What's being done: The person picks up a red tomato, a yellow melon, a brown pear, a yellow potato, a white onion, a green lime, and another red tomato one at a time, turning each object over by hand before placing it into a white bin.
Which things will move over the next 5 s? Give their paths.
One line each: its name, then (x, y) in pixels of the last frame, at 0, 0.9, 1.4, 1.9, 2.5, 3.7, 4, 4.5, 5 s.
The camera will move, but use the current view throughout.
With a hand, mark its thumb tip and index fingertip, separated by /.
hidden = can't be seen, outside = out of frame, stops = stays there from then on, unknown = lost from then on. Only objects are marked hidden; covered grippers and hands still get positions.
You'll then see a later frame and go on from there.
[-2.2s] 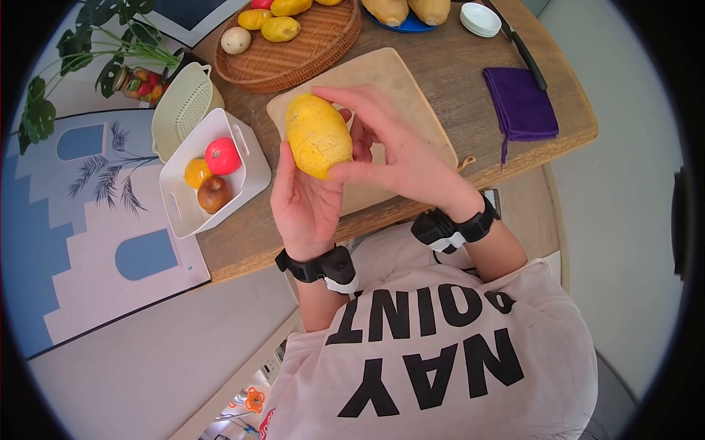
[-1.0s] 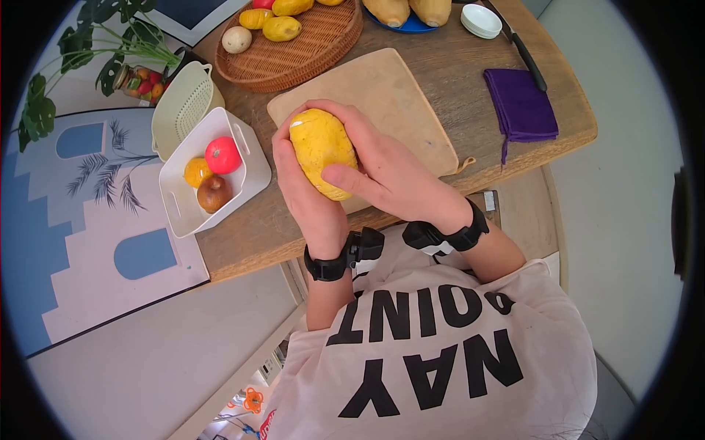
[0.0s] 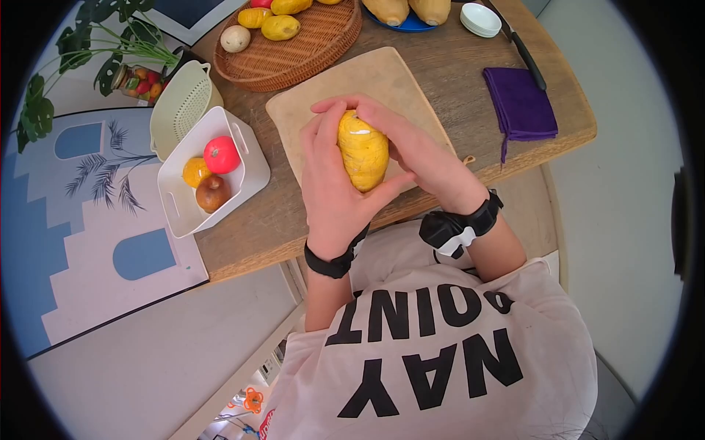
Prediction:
yellow melon with cracked skin: (361, 150) (337, 156) (331, 161) (326, 156) (325, 133) (325, 147) (324, 146) (313, 153) (314, 152)
left hand: (393, 164)/(343, 106) (315, 140)/(305, 111) (334, 158)/(305, 124) (307, 144)/(289, 123) (310, 134)/(289, 104) (353, 171)/(298, 103) (340, 151)/(283, 107) (293, 149)/(311, 120) (267, 139)/(318, 118)
right hand: (365, 104)/(323, 109) (335, 132)/(318, 110) (343, 123)/(319, 134) (323, 168)/(318, 133) (346, 179)/(329, 94) (337, 150)/(316, 109) (336, 144)/(313, 105) (335, 145)/(322, 120) (334, 174)/(315, 107)

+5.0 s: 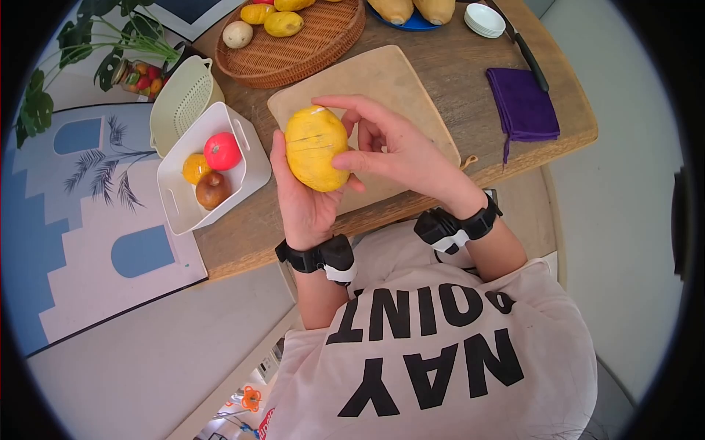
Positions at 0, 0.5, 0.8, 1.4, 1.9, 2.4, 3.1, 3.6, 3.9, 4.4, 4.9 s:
yellow melon with cracked skin: (317, 148) (318, 143) (261, 149) (225, 179) (221, 185) stops
yellow melon with dark spots: (283, 24) (283, 24) (283, 24) (283, 24) (283, 24) (283, 24) (283, 24) (277, 22) (281, 22) (294, 41) (297, 98)
left hand: (271, 135)/(322, 114) (277, 135)/(309, 117) (273, 141)/(242, 136) (231, 179)/(203, 175) (215, 198)/(181, 195) (218, 211)/(181, 204) (236, 150)/(211, 130) (247, 151)/(228, 131) (280, 135)/(259, 112) (293, 139)/(268, 118) (298, 98)/(269, 69)
right hand: (339, 171)/(320, 103) (340, 186)/(310, 105) (347, 178)/(318, 117) (373, 170)/(368, 141) (371, 171)/(368, 141) (363, 162)/(366, 140) (303, 57)/(294, 36) (270, 39)/(265, 15) (276, 39)/(272, 18) (281, 53)/(290, 27) (303, 141)/(279, 57)

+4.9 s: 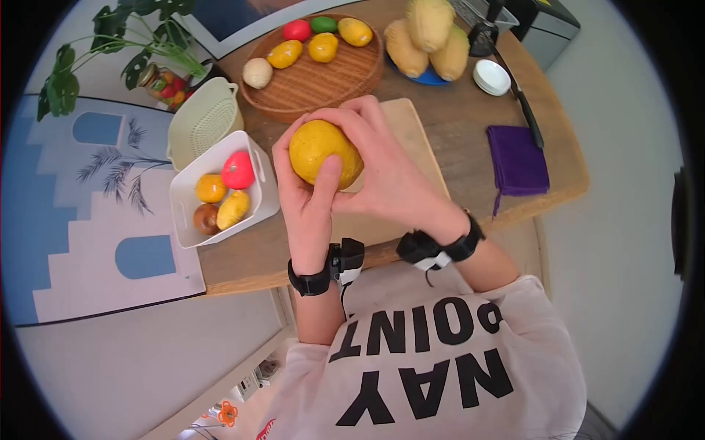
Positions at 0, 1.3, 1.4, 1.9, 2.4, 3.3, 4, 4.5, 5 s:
yellow melon with dark spots: (326, 155) (348, 170) (349, 170) (350, 172) (361, 180) (364, 189) (349, 197) (361, 196) (375, 193)
left hand: (327, 155)/(303, 122) (342, 176)/(310, 135) (338, 174)/(315, 135) (328, 172)/(330, 143) (336, 174)/(347, 143) (318, 175)/(354, 165) (292, 175)/(347, 174) (312, 171)/(350, 174) (349, 170)/(365, 159)
right hand: (327, 192)/(316, 118) (366, 203)/(363, 141) (368, 206)/(366, 138) (362, 209)/(361, 141) (379, 199)/(367, 148) (370, 214)/(364, 157) (370, 211)/(356, 174) (383, 180)/(366, 170) (386, 170)/(369, 169)

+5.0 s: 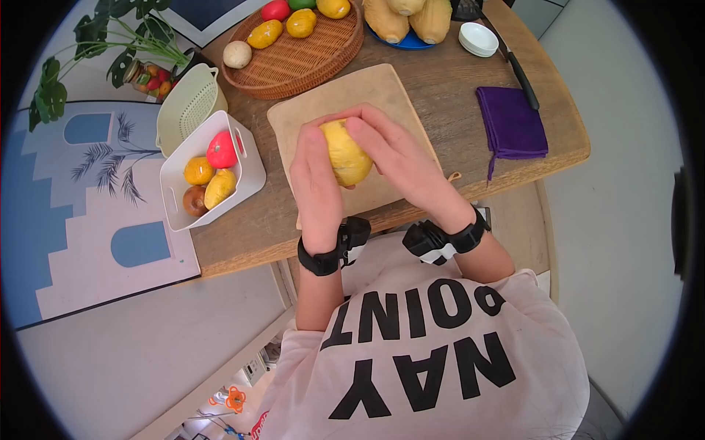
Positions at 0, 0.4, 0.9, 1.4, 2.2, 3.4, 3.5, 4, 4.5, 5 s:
yellow melon with dark spots: (343, 152) (350, 143) (345, 143) (337, 133) (329, 129) (330, 124) (330, 125) (332, 128) (333, 139) (330, 148)
left hand: (312, 130)/(333, 119) (320, 123)/(339, 105) (319, 132)/(332, 114) (333, 150)/(310, 97) (316, 144)/(304, 107) (297, 130)/(331, 112) (298, 133)/(335, 113) (305, 130)/(305, 98) (298, 130)/(315, 107) (298, 131)/(313, 106)
right hand: (347, 124)/(334, 128) (355, 118)/(348, 100) (355, 125)/(341, 99) (347, 138)/(339, 90) (340, 167)/(334, 87) (342, 169)/(335, 85) (340, 170)/(335, 85) (342, 156)/(338, 91) (343, 147)/(338, 100) (347, 146)/(328, 103)

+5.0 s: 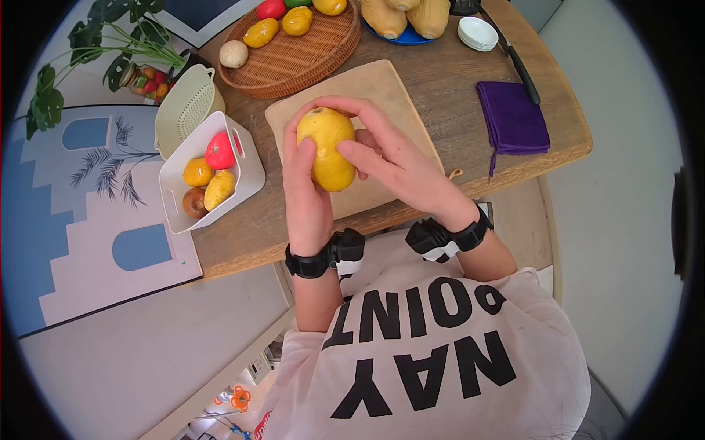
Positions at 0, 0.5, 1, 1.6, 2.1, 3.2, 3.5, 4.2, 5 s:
yellow melon with dark spots: (327, 148) (344, 146) (347, 166) (347, 145) (337, 156) (330, 139) (326, 140) (322, 142) (328, 138)
left hand: (294, 132)/(309, 105) (372, 170)/(334, 96) (365, 194)/(336, 124) (327, 142)/(335, 119) (318, 132)/(339, 126) (316, 139)/(312, 111) (310, 134)/(311, 113) (299, 142)/(316, 120) (306, 139)/(297, 107)
right hand: (344, 146)/(324, 102) (344, 144)/(335, 109) (357, 127)/(353, 130) (358, 119)/(362, 115) (344, 150)/(351, 129) (348, 167)/(336, 89) (342, 178)/(332, 96) (340, 187)/(314, 102) (341, 167)/(327, 94)

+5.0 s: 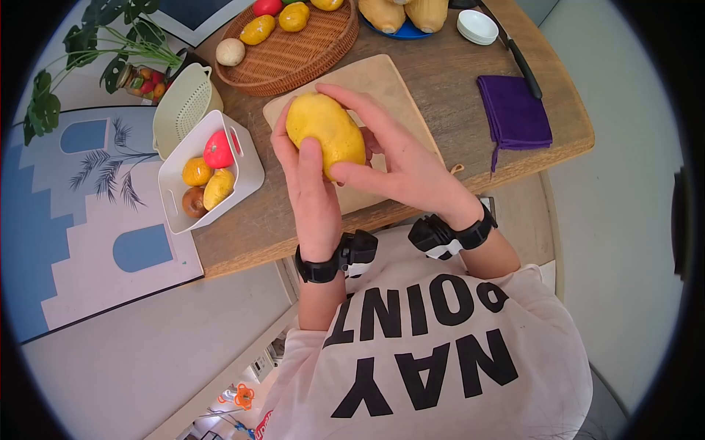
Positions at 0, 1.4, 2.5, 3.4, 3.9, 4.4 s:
left hand: (303, 137)/(293, 105) (304, 135)/(309, 99) (293, 135)/(300, 111) (307, 139)/(303, 112) (323, 154)/(297, 110) (329, 153)/(304, 107)
right hand: (339, 165)/(323, 90) (334, 146)/(331, 105) (337, 136)/(337, 125) (335, 133)/(340, 126) (338, 146)/(336, 121) (344, 138)/(337, 118)

